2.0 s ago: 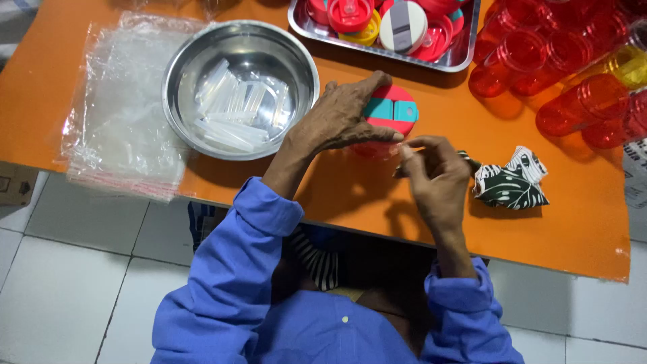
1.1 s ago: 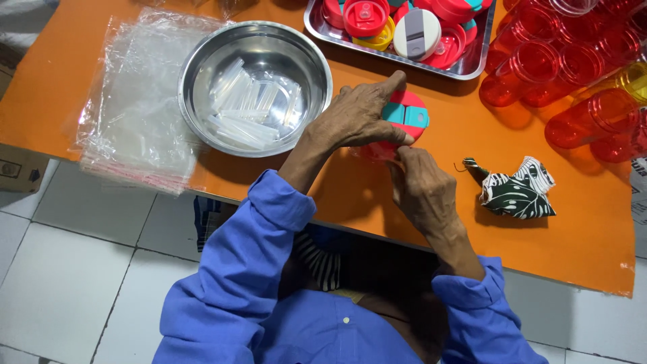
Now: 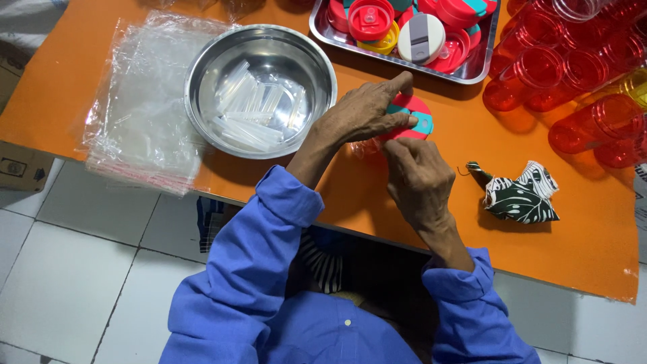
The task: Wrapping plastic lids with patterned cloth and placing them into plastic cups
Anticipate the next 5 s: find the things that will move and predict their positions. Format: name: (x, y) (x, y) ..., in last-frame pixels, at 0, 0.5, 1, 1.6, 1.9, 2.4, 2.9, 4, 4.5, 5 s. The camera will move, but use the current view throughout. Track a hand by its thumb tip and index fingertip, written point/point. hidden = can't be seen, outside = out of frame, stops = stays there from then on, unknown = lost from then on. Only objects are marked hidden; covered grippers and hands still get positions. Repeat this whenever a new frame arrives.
red cup with red and teal lid: (401, 127) (400, 128) (396, 127) (396, 128) (393, 131) stops
left hand: (415, 122)/(410, 98) (407, 111)/(413, 93) (373, 115)/(372, 113) (368, 111)/(371, 118) (364, 106)/(368, 110) (368, 109)/(368, 114) (377, 103)/(374, 110) (377, 92)/(384, 93) (381, 99)/(391, 86) (379, 102)/(389, 85)
right hand: (387, 146)/(386, 148) (396, 134)/(434, 88) (385, 140)/(417, 93) (387, 143)/(407, 93) (388, 151)/(401, 97) (384, 155)/(399, 99) (386, 155)/(408, 102) (390, 157)/(405, 97) (388, 157)/(410, 107) (378, 154)/(395, 103)

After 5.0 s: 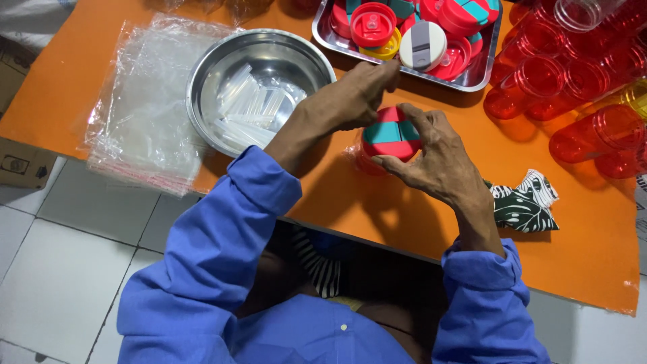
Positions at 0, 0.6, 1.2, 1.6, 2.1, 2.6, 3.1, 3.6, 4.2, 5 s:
clear plastic bag: (365, 158) (363, 155) (363, 153) (365, 154) (365, 152) (387, 161) stops
left hand: (379, 109)/(389, 92) (383, 119)/(368, 101) (351, 120)/(348, 135) (355, 129)/(355, 140) (362, 122)/(353, 134) (392, 149)/(398, 110) (401, 160)/(398, 116) (395, 159)/(405, 114) (398, 160)/(402, 113) (404, 163)/(405, 103)
right hand: (376, 160)/(394, 110) (370, 160)/(406, 113) (375, 147)/(401, 107) (373, 155)/(395, 101) (371, 159)/(397, 105) (396, 156)/(412, 101) (416, 115)/(406, 117) (415, 130)/(410, 130) (414, 138)/(414, 144) (423, 138)/(420, 142)

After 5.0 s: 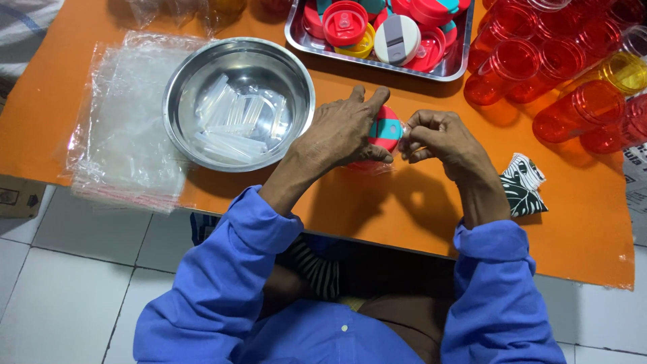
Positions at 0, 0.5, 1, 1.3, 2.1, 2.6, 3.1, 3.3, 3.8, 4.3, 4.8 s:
red cup with red and teal lid: (379, 134) (377, 133) (376, 134) (375, 133) (374, 133) (374, 135) (367, 136) stops
clear plastic bag: (374, 162) (372, 160) (371, 158) (370, 158) (370, 158) (370, 158) (358, 156) stops
left hand: (388, 161)/(383, 101) (392, 160)/(382, 100) (390, 148)/(375, 105) (387, 147)/(371, 102) (389, 146)/(368, 102) (390, 157)/(369, 107) (376, 101)/(374, 103) (379, 99)/(355, 104) (362, 97)/(367, 101) (354, 95)/(364, 90) (364, 99)/(368, 96)
right hand: (405, 134)/(403, 138) (404, 133)/(402, 138) (405, 138)/(406, 146) (412, 133)/(418, 145) (405, 149)/(401, 152) (416, 131)/(411, 139) (379, 132)/(382, 110) (360, 154)/(375, 111) (365, 154)/(376, 114) (363, 152)/(381, 113) (361, 150)/(378, 115)

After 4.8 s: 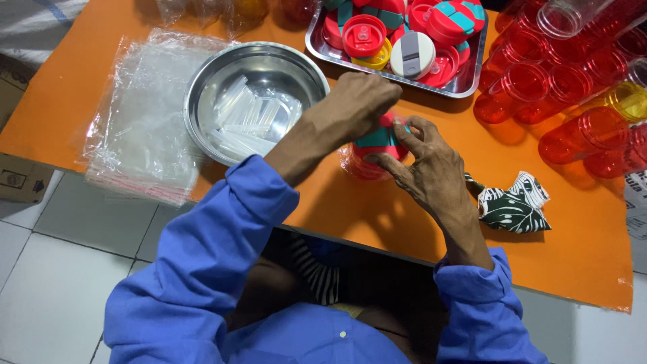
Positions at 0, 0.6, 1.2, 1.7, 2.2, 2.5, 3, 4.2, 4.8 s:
clear plastic bag: (366, 162) (371, 167) (378, 154) (377, 152) (372, 152) (369, 150) (368, 148) (381, 158) (382, 154)
left hand: (378, 108)/(382, 106) (371, 123)/(376, 117) (360, 143)/(363, 116) (358, 128)/(360, 114) (359, 110)/(355, 108) (358, 141)/(337, 141) (350, 129)/(347, 131) (368, 178)/(382, 130) (349, 165)/(384, 132)
right hand: (374, 156)/(392, 124) (379, 158)/(395, 125) (369, 154)/(398, 128) (367, 151)/(401, 130) (366, 152)/(396, 128) (367, 154)/(396, 125) (369, 156)/(394, 123) (386, 163)/(386, 142) (389, 171)/(393, 162)

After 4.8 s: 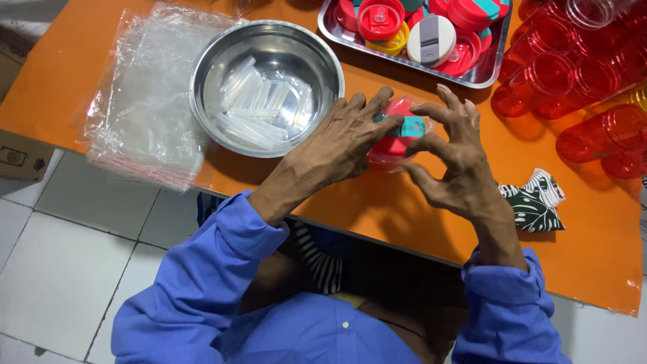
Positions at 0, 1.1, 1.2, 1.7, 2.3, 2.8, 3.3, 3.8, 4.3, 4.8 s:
clear plastic bag: (395, 145) (398, 142) (397, 139) (393, 147) (396, 146) (400, 142) (401, 139) (404, 138) (409, 134) (414, 133)
left hand: (359, 155)/(398, 121) (366, 163)/(404, 121) (368, 165)/(403, 121) (361, 157)/(400, 126) (384, 166)/(399, 131) (403, 179)/(395, 137) (381, 153)/(385, 140) (378, 141)/(375, 146) (360, 120)/(368, 120) (388, 123)/(387, 116)
right hand: (402, 163)/(408, 154) (390, 171)/(396, 167) (395, 169)/(396, 164) (406, 174)/(399, 160) (415, 176)/(404, 166) (420, 159)/(418, 150) (437, 150)/(428, 152) (440, 155)/(419, 149) (455, 147)/(462, 134) (462, 118)/(479, 107)

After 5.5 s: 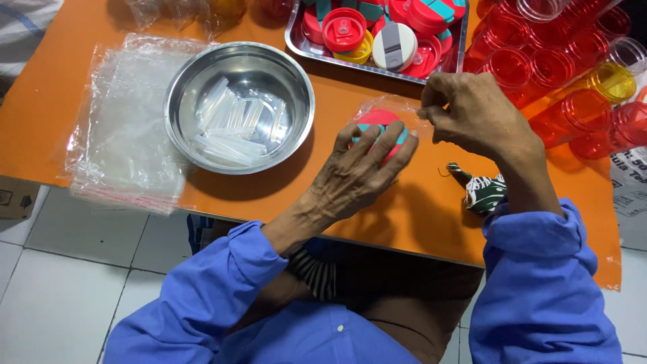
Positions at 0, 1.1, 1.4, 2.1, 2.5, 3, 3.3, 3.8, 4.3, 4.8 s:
clear plastic bag: (387, 121) (387, 112) (388, 109) (392, 111) (390, 111) (393, 118) (383, 137) (385, 134) stops
left hand: (399, 153)/(410, 135) (381, 140)/(397, 134) (384, 140)/(395, 136) (391, 146)/(395, 138) (410, 170)/(394, 138) (415, 134)/(415, 114) (389, 119)/(408, 95) (409, 89)/(403, 98) (413, 82)/(407, 99) (391, 78)/(416, 75)
right hand: (428, 109)/(429, 117) (406, 95)/(409, 98) (418, 84)/(421, 91) (443, 80)/(434, 80) (390, 187)/(404, 113) (364, 167)/(389, 123) (363, 166)/(380, 149) (358, 165)/(382, 131) stops

